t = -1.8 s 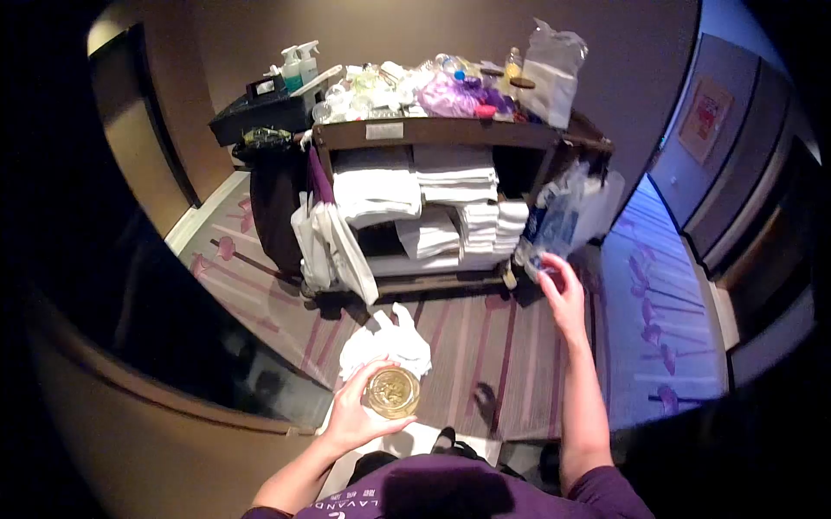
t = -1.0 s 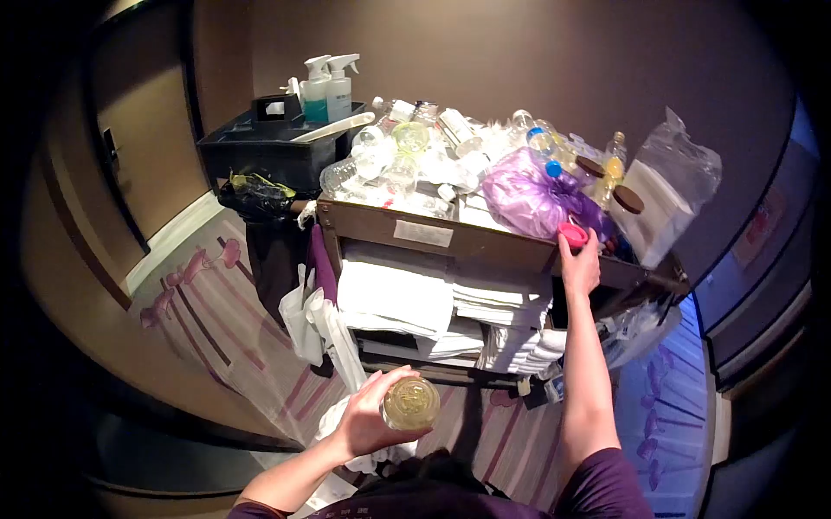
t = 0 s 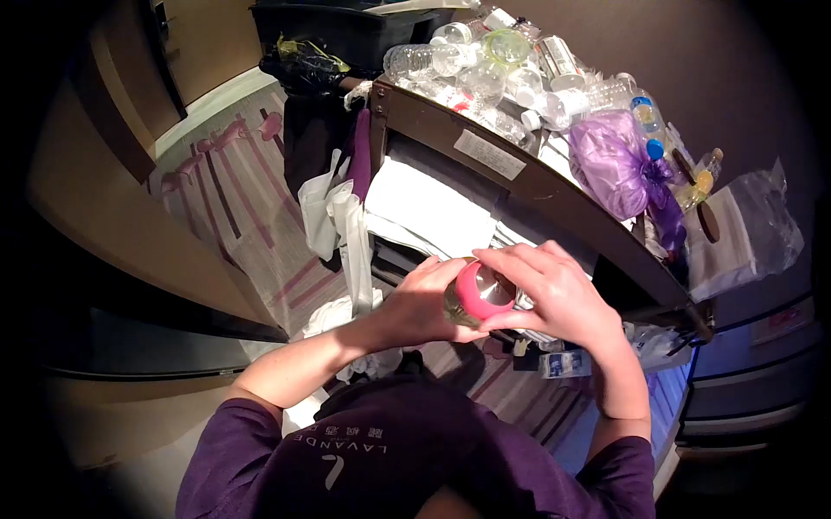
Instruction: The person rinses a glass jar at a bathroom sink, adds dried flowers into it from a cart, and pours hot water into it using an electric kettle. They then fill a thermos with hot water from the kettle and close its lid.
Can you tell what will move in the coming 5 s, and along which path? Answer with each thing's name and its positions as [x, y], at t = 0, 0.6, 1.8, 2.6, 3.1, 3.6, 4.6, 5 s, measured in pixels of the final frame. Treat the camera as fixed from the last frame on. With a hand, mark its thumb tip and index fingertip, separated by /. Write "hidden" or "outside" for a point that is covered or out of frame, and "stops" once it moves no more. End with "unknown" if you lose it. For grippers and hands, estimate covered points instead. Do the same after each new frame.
glass jar with flower tea: [458, 302] [448, 283] outside [553, 38] hidden hidden hidden hidden
pink jar lid: [486, 291] [440, 261] outside [559, 16] [542, 35] hidden hidden hidden
white thermos: hidden hidden hidden hidden hidden hidden [531, 284] [613, 393]
white and silver thermos lid: hidden hidden hidden hidden hidden hidden [618, 270] [675, 410]
left hand: [476, 336]/[483, 274] [470, 321]/[463, 229] [461, 75]/[439, 25] [347, 114]/[340, 102] [359, 123]/[354, 111] [358, 138]/[354, 121] [536, 328]/[552, 245] [596, 421]/[620, 382]
right hand: [490, 318]/[483, 253] [493, 265]/[502, 210] outside [561, 31]/[559, 20] [548, 57]/[542, 45] [529, 38]/[523, 18] [591, 279]/[629, 229] [652, 435]/[691, 384]

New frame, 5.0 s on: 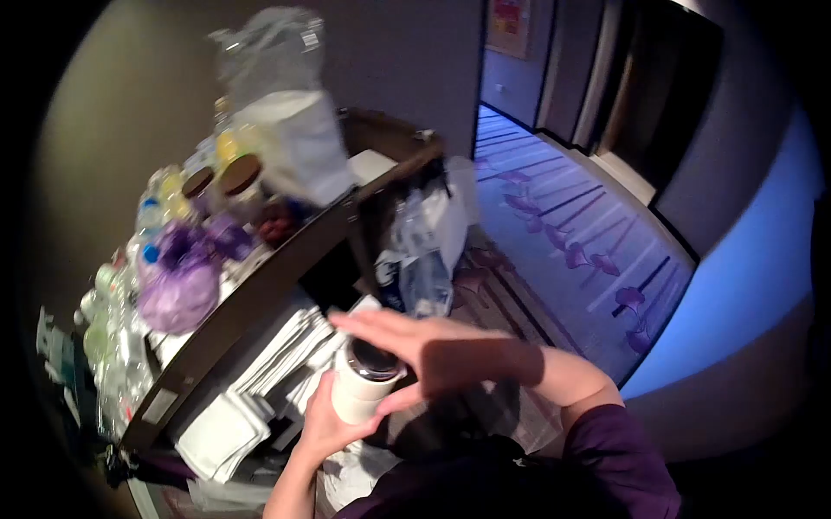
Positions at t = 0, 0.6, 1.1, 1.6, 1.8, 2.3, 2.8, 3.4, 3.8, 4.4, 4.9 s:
white thermos: [358, 391] [558, 295] [537, 300] [617, 247] [622, 242] [576, 338] outside hidden hidden hidden hidden
white and silver thermos lid: [371, 357] [600, 271] [637, 270] [651, 351] [635, 388] outside outside hidden hidden hidden hidden
left hand: [384, 423]/[354, 373] [555, 319]/[561, 283] [520, 298]/[536, 303] [621, 252]/[618, 247] [633, 242]/[627, 246] [563, 350]/[566, 344] outside unknown
right hand: [390, 407]/[342, 318] [594, 282]/[589, 260] [635, 283]/[635, 263] [642, 346]/[656, 349] [631, 386]/[646, 389] outside outside unknown

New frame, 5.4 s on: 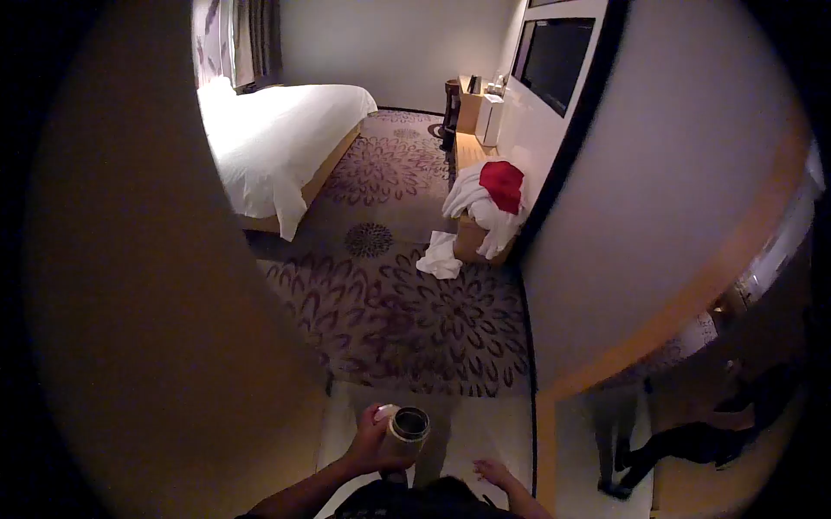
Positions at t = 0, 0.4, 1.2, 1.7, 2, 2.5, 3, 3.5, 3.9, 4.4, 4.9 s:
white thermos: [405, 433] [399, 244] [388, 127] [402, 106] [408, 101] [425, 88] [448, 82] [470, 90] stops
white and silver thermos lid: [386, 415] [386, 235] [383, 125] [397, 104] [405, 99] [422, 86] [445, 80] [470, 89] stops
left hand: [412, 464]/[403, 418] [405, 261]/[399, 235] [390, 132]/[389, 127] [403, 110]/[402, 105] [410, 104]/[409, 101] [425, 90]/[425, 86] [448, 84]/[447, 80] [468, 92]/[471, 89] stops
right hand: [473, 465]/[471, 464] [508, 386]/[509, 390] [442, 211]/[445, 213] [443, 152]/[442, 155] [432, 109]/[432, 111] [456, 99]/[455, 102] [470, 88]/[475, 89] [476, 88]/[477, 88] [475, 82]/[476, 82] stops

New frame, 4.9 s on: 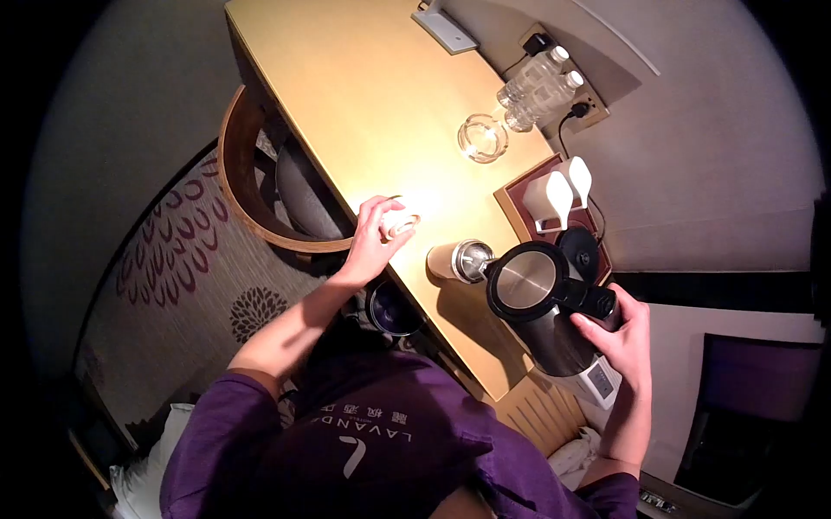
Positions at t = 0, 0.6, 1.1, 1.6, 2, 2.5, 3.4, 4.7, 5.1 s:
white and silver thermos lid: [396, 222] [384, 211] [371, 224] [367, 230] [368, 231] [367, 231] [374, 237] [396, 231] [463, 231]
left hand: [411, 234]/[400, 205] [365, 199]/[374, 187] [352, 216]/[365, 198] [346, 225]/[359, 203] [348, 227]/[359, 203] [352, 229]/[359, 204] [360, 237]/[364, 208] [391, 242]/[387, 202] [469, 257]/[464, 201]
right hand: [574, 319]/[594, 306] [576, 314]/[602, 301] [576, 316]/[604, 298] [573, 308]/[602, 287] [576, 305]/[602, 284] [568, 302]/[593, 275] [562, 302]/[585, 269] [572, 329]/[582, 319] [575, 344]/[578, 334]

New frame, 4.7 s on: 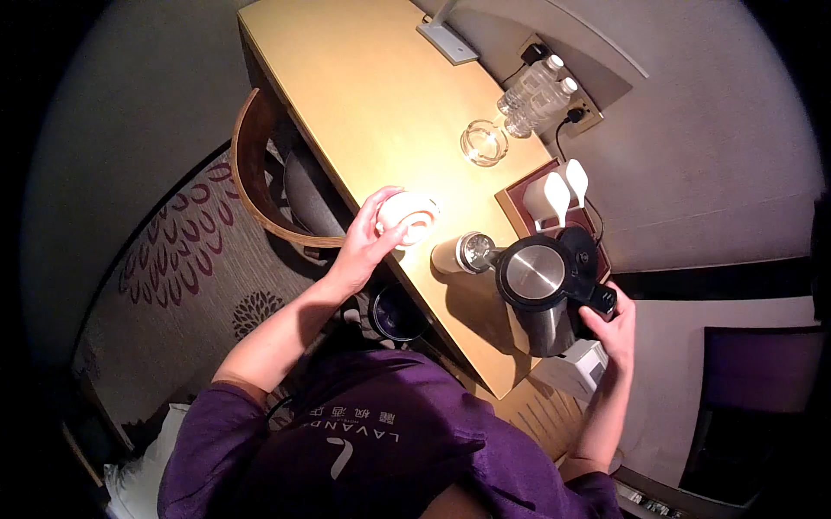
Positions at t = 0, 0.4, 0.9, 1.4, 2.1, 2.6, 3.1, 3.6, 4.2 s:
white thermos: [462, 254] [462, 254] [462, 254] [461, 248] [458, 252] [473, 245] [483, 257] stops
white and silver thermos lid: [409, 217] [473, 217] [480, 234] [495, 251] [475, 240] [497, 235] [506, 255] [510, 252] [504, 260]
steel electric kettle: [540, 292] [540, 303] stops
left hand: [405, 226]/[400, 191] [479, 242]/[474, 189] [479, 264]/[493, 218] [470, 277]/[491, 208] [466, 273]/[472, 229] [474, 276]/[483, 223] [480, 286]/[498, 232] [481, 291]/[497, 240] [475, 292]/[497, 243]
right hand: [579, 310]/[588, 302] [581, 334]/[583, 325] [605, 361]/[633, 340] [479, 266]/[507, 210] [461, 252]/[478, 207] [481, 258]/[511, 208] [500, 288]/[511, 221] [494, 264]/[537, 247] [520, 273]/[546, 223]

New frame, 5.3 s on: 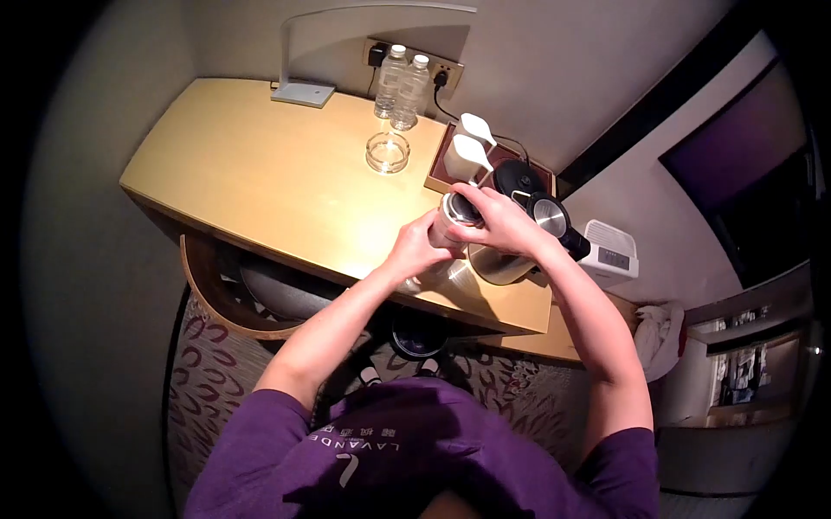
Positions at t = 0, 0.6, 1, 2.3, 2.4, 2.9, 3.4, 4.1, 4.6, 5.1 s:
white thermos: [444, 230] [432, 209] [431, 216] [619, 361] [626, 374] [629, 403] [617, 391] [604, 393] stops
white and silver thermos lid: [461, 209] [446, 189] [451, 186] [663, 356] [665, 371] [656, 407] [649, 382] [639, 385] [633, 379] [629, 387]
left hand: [461, 255]/[451, 213] [446, 230]/[430, 191] [348, 221]/[347, 198] [594, 375]/[593, 348] [604, 389]/[603, 362] [607, 417]/[616, 381] [602, 409]/[596, 383] [590, 401]/[580, 381] [567, 385]/[569, 359] [585, 409]/[590, 381]
right hand: [454, 230]/[455, 187] [433, 204]/[446, 170] [438, 197]/[454, 171] [659, 363]/[664, 341] [663, 374]/[667, 358] [661, 404]/[657, 395] [648, 382]/[649, 370] [631, 400]/[642, 370] [624, 387]/[638, 368] [628, 388]/[629, 376]

